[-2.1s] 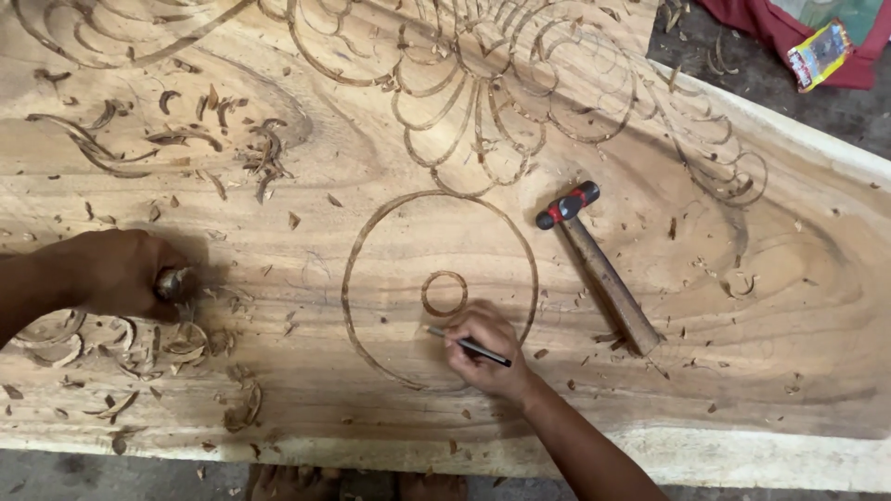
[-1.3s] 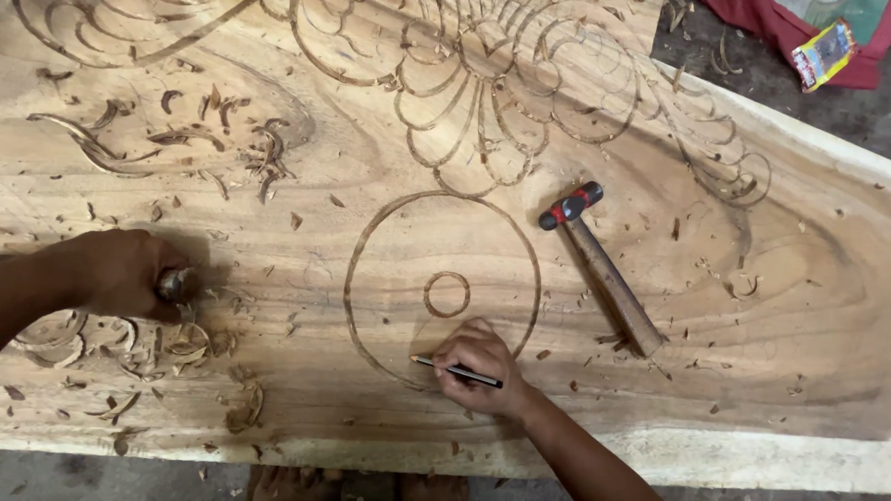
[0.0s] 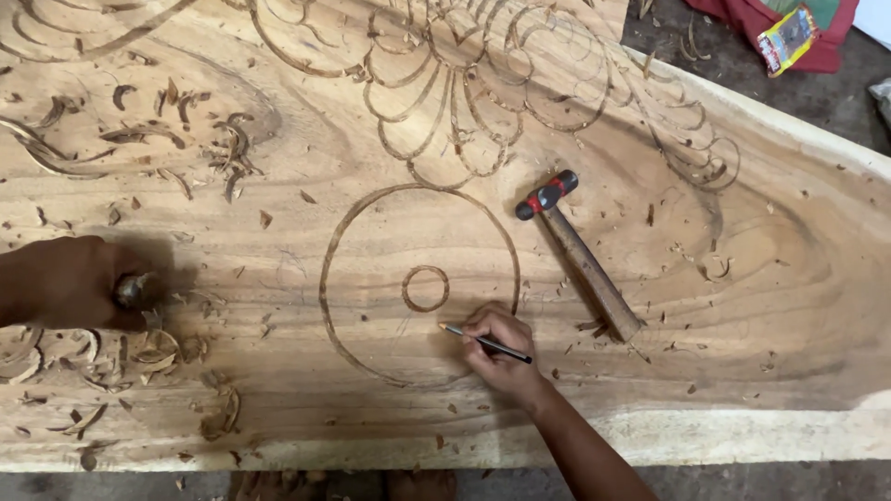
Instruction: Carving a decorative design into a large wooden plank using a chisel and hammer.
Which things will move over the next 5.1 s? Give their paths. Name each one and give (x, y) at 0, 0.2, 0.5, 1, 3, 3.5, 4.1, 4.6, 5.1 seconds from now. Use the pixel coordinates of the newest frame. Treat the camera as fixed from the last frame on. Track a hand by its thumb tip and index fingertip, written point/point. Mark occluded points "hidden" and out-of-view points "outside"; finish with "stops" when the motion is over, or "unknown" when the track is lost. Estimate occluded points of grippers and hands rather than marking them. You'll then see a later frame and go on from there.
black and silver pen: (486, 342) (484, 344) (492, 355) (524, 320) (500, 312) (508, 311) (508, 314) (500, 265) (497, 266)
left hand: (139, 331)/(143, 303) (144, 331)/(143, 302) (146, 329)/(145, 299) (144, 331)/(180, 285) unknown
right hand: (467, 337)/(473, 334) (469, 340)/(474, 339) (474, 351)/(482, 352) (504, 321)/(508, 323) (489, 306)/(493, 307) (492, 299)/(496, 300) (498, 303)/(503, 304) (486, 261)/(490, 256) (482, 264)/(488, 257)

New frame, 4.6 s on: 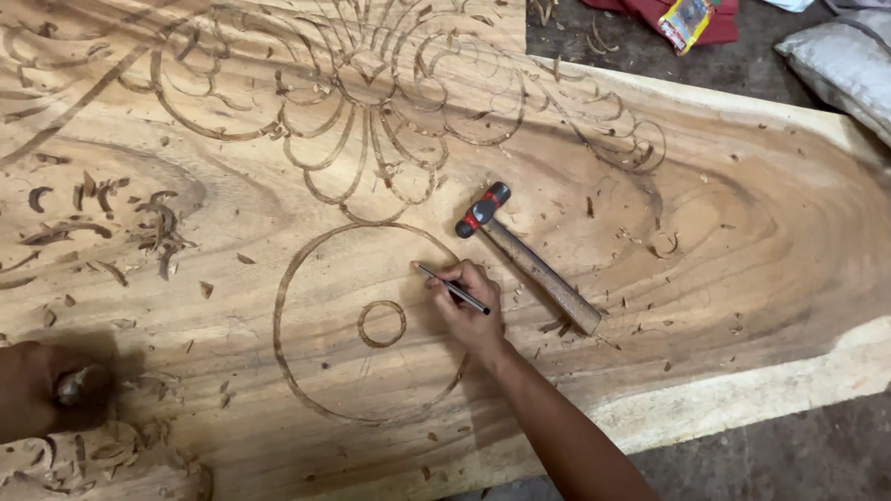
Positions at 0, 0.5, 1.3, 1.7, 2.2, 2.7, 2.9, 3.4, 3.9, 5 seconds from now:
black and silver pen: (452, 288) (448, 291) (454, 297) (403, 260) (401, 272) (412, 285) (411, 277) (339, 288) (365, 289) (344, 385)
left hand: (99, 421)/(102, 396) (101, 420)/(107, 394) (93, 421)/(95, 389) (86, 422)/(90, 389) (92, 420)/(78, 396) (93, 415)/(84, 391) (81, 417)/(65, 395) (75, 420)/(67, 398) (77, 418)/(65, 404) (79, 416)/(70, 398)
right hand: (438, 287)/(441, 281) (433, 291)/(438, 283) (434, 297)/(434, 290) (388, 267)/(388, 259) (387, 278)/(387, 267) (397, 293)/(403, 285) (391, 290)/(394, 285) (323, 298)/(325, 292) (350, 302)/(354, 293) (329, 386)/(334, 380)

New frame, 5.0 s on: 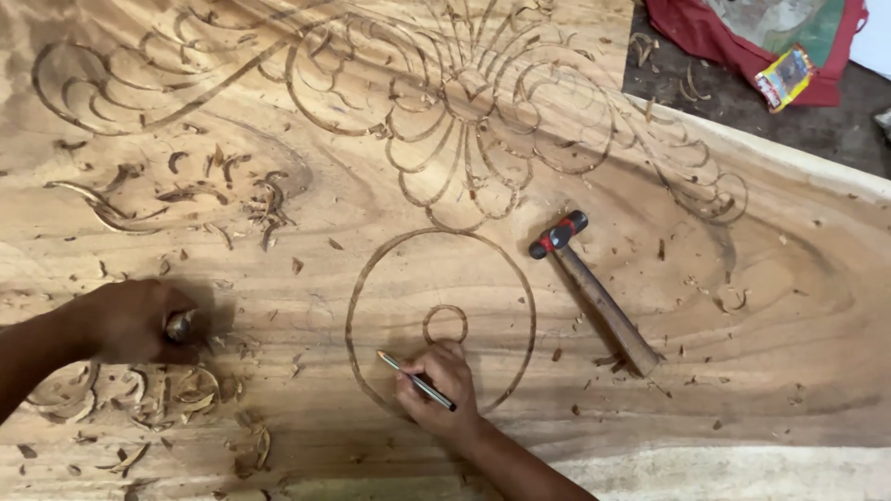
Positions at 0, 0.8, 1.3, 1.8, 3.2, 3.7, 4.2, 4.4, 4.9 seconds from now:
black and silver pen: (418, 381) (455, 372) (403, 461) (445, 378) (428, 364) (441, 366) (453, 364) (461, 385) (461, 386)
right hand: (403, 380)/(411, 374) (446, 361)/(452, 366) (403, 425)/(398, 417) (432, 379)/(431, 367) (415, 376)/(417, 368) (428, 381)/(430, 374) (440, 380)/(443, 378) (448, 391)/(450, 387) (447, 397)/(447, 393)

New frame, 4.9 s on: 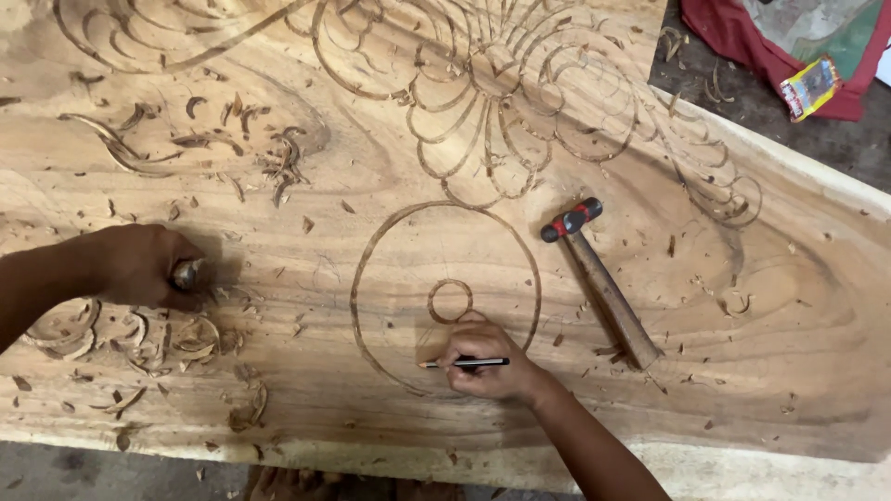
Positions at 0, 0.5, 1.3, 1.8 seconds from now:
black and silver pen: (465, 362) (475, 365) (488, 409) (497, 414)
left hand: (196, 312)/(184, 297) (192, 313)/(185, 294) (205, 319)/(206, 304) (203, 318)/(207, 299)
right hand: (450, 371)/(451, 367) (456, 373)/(465, 372) (472, 400)/(477, 399) (482, 403)/(486, 400)

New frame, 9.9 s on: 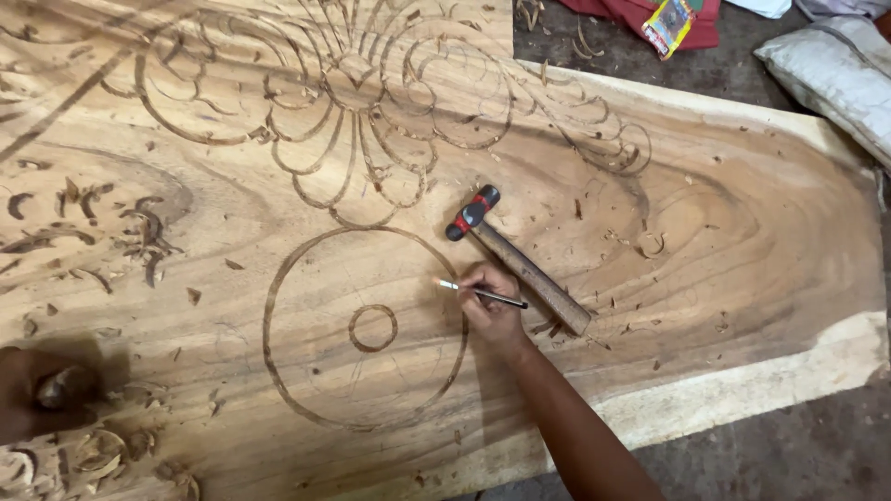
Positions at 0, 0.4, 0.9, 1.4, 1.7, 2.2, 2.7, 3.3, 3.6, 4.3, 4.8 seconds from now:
black and silver pen: (482, 292) (421, 279) (380, 286) (389, 284) (404, 281) (379, 287) (383, 281) (374, 284) (378, 280) (381, 281) (404, 278)
left hand: (91, 417)/(96, 401) (90, 421)/(94, 401) (90, 423)/(87, 415) (90, 423)/(81, 416) (91, 419)/(95, 406) (88, 415)/(91, 401) (94, 411)/(78, 402) (93, 411)/(78, 409) (93, 409)/(89, 404) stops
right hand: (463, 294)/(464, 292) (401, 271)/(402, 264) (365, 288)/(372, 279) (376, 280)/(382, 274) (391, 275)/(398, 272) (363, 286)/(370, 281) (366, 280)/(371, 272) (356, 283)/(362, 275) (365, 281)/(368, 270) (369, 278)/(374, 273) (388, 273)/(394, 269)

